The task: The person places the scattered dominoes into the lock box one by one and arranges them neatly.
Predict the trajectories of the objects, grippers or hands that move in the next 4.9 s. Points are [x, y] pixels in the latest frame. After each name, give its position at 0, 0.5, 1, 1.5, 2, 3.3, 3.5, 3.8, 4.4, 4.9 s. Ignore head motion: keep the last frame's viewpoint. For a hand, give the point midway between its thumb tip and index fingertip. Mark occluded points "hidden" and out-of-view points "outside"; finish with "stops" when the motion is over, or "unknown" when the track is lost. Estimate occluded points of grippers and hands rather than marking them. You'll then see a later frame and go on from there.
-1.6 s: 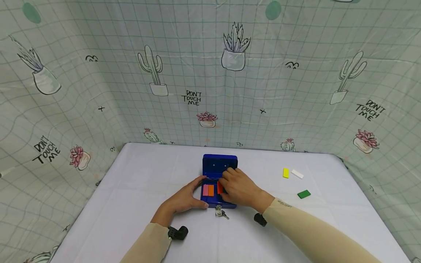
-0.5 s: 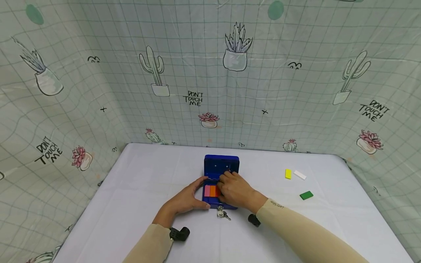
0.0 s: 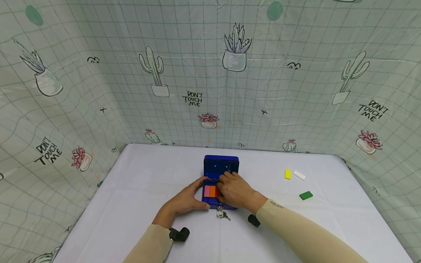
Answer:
right hand: [221, 192] [220, 190] [222, 188] [226, 186] [234, 184] [288, 189] [298, 192] [305, 194] [309, 196] [304, 193]

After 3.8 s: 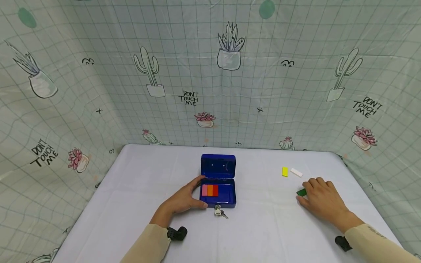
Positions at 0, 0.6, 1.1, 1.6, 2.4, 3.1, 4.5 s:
green domino: [302, 192] [303, 191] [301, 192] [301, 192] [298, 191] [289, 190] [269, 187]
right hand: [302, 191] [305, 193] [301, 190] [301, 192] [299, 191] [291, 189] [272, 186]

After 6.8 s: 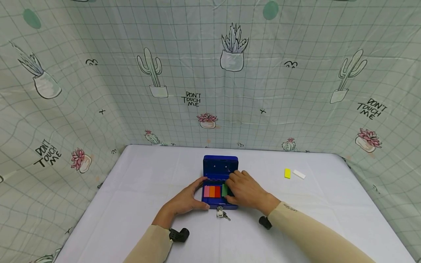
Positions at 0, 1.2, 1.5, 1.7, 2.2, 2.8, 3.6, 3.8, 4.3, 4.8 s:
right hand: [228, 190] [228, 192] [227, 192] [227, 192] [226, 192] [227, 189] [231, 186] [233, 185] [243, 182] [262, 178]

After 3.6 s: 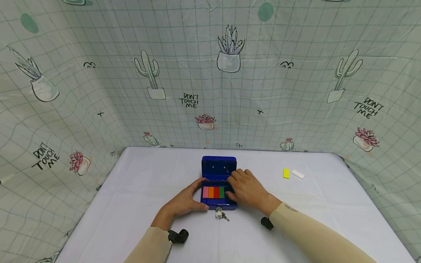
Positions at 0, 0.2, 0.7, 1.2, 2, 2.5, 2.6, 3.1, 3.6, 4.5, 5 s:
right hand: [230, 186] [232, 186] [241, 182] [261, 178] [283, 172] [287, 171] [287, 171] [288, 173] [288, 175] [288, 173] [284, 174]

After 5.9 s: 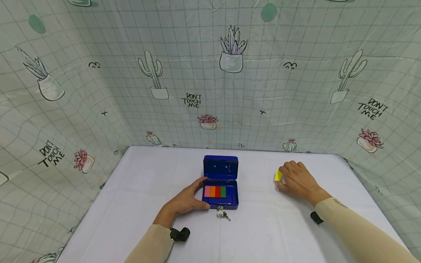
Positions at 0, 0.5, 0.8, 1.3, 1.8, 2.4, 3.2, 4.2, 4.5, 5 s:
yellow domino: [278, 176] [271, 177] [267, 178] [260, 178] [253, 178] [243, 181] [230, 188] [228, 191] stops
right hand: [280, 175] [274, 176] [270, 177] [263, 177] [256, 178] [246, 181] [233, 188] [231, 192] stops

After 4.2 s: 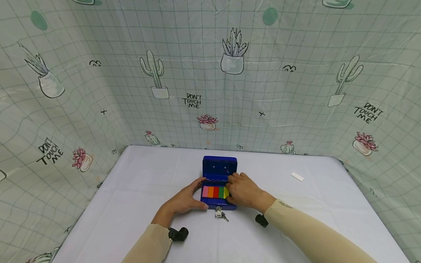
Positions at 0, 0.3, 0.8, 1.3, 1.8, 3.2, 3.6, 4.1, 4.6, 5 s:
right hand: [230, 193] [230, 193] [228, 192] [236, 185] [266, 177] [299, 181] [297, 181] [296, 178] stops

